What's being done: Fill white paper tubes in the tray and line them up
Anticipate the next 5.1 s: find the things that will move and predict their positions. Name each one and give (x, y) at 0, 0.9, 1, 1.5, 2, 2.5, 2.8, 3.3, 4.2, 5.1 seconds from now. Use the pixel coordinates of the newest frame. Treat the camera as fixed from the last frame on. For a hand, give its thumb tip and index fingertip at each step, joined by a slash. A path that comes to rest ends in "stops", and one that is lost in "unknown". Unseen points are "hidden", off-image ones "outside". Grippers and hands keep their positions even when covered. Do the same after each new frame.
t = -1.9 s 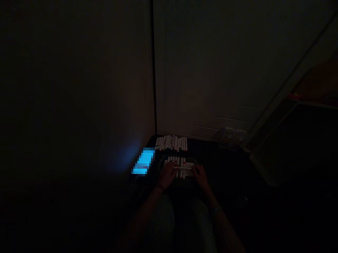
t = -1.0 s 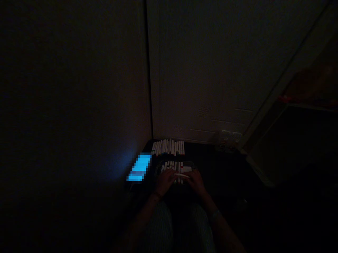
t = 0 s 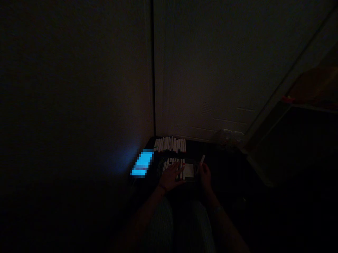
white marker-like tube: (201, 163) (190, 169) (190, 168) (190, 168) (188, 169) stops
left hand: (184, 183)/(184, 168) (184, 182)/(185, 168) (185, 183)/(185, 168) (185, 182)/(185, 168) (185, 183)/(185, 168) (186, 183)/(186, 169) (185, 183)/(187, 174) stops
right hand: (201, 168)/(199, 163) (191, 170)/(189, 169) (190, 169)/(188, 168) (191, 168)/(195, 156) (192, 160)/(189, 157) (189, 161)/(188, 159) (191, 162)/(188, 159) (192, 164)/(188, 160) (189, 163)/(188, 159) (196, 159)/(194, 155)

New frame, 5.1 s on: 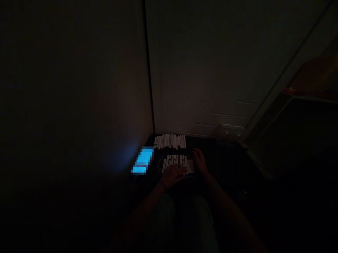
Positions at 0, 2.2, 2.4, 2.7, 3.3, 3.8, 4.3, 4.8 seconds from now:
white tube with green mark: hidden hidden (165, 128) (188, 154) (188, 157) (186, 162) (185, 168) (190, 164)
right hand: (196, 155)/(194, 150) (200, 160)/(198, 157) (201, 159)/(200, 156) (197, 158)/(197, 152) (194, 160)/(193, 159) (190, 166)/(188, 161) (189, 168)/(188, 167) (192, 165)/(191, 166)

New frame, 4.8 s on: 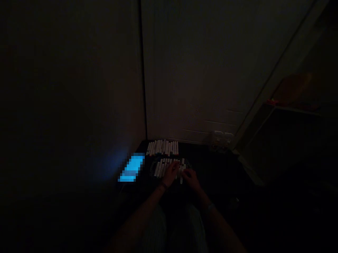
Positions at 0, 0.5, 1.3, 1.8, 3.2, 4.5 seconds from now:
white tube with green mark: (182, 171) (184, 166) (187, 168) (191, 166) (187, 168) (186, 169)
left hand: (179, 166)/(181, 163) (183, 176)/(180, 169) (183, 178)/(181, 176) (186, 180)/(182, 167) unknown
right hand: (184, 172)/(183, 173) (184, 166)/(183, 166) (188, 165)/(185, 165) (194, 164)/(191, 160) (190, 165)/(188, 163) (188, 166)/(186, 165)

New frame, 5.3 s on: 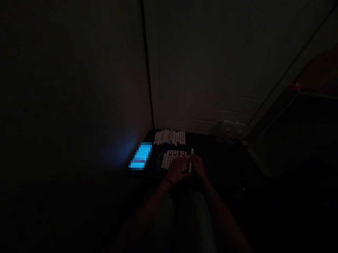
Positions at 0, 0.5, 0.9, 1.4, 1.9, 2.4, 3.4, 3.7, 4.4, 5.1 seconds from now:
white tube with green mark: (191, 160) (193, 158) (189, 157) (185, 155) (186, 153) (185, 155) (183, 158) stops
left hand: (191, 174)/(188, 161) (188, 168)/(188, 166) (180, 161)/(182, 159) (176, 155)/(178, 156) (178, 153)/(179, 153) (177, 156)/(177, 156) (175, 161)/(174, 163) (175, 159)/(175, 160) (173, 159)/(175, 155) (172, 158)/(174, 157)
right hand: (192, 157)/(189, 160) (195, 156)/(192, 157) (200, 154)/(196, 156) (194, 156)/(192, 160) (197, 155)/(193, 157) (195, 156)/(193, 157) (192, 156)/(191, 158) (193, 156)/(191, 158) (192, 157)/(190, 157) (192, 157)/(190, 160)

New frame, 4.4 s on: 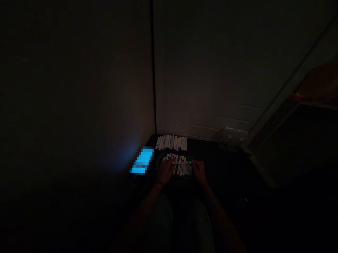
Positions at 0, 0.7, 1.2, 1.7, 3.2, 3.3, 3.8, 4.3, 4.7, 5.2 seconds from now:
white tube with green mark: (182, 162) (183, 163) (183, 163) (187, 166) (190, 167) (190, 167) stops
left hand: (175, 164)/(176, 161) (174, 164)/(175, 163) (175, 165)/(176, 162) (180, 171)/(180, 168) (184, 181)/(185, 168) (184, 181)/(185, 168) (185, 181)/(187, 170) (185, 181)/(189, 175) stops
right hand: (194, 163)/(192, 163) (193, 163)/(191, 166) (194, 163)/(192, 164) (198, 161)/(195, 161) (194, 163)/(195, 156) (192, 164)/(194, 156) (192, 164)/(192, 156) (190, 165)/(192, 156) (193, 166)/(190, 158) (193, 166)/(189, 159)

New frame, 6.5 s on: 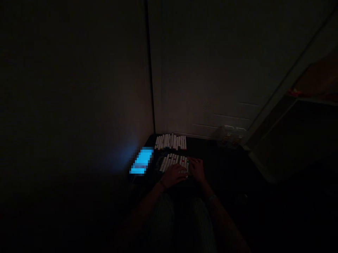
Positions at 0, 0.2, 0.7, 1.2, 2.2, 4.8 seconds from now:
left hand: (185, 180)/(189, 175) (185, 180)/(189, 175) (185, 180)/(189, 175) (185, 179)/(189, 173) (184, 178)/(188, 174) (189, 164)/(189, 161)

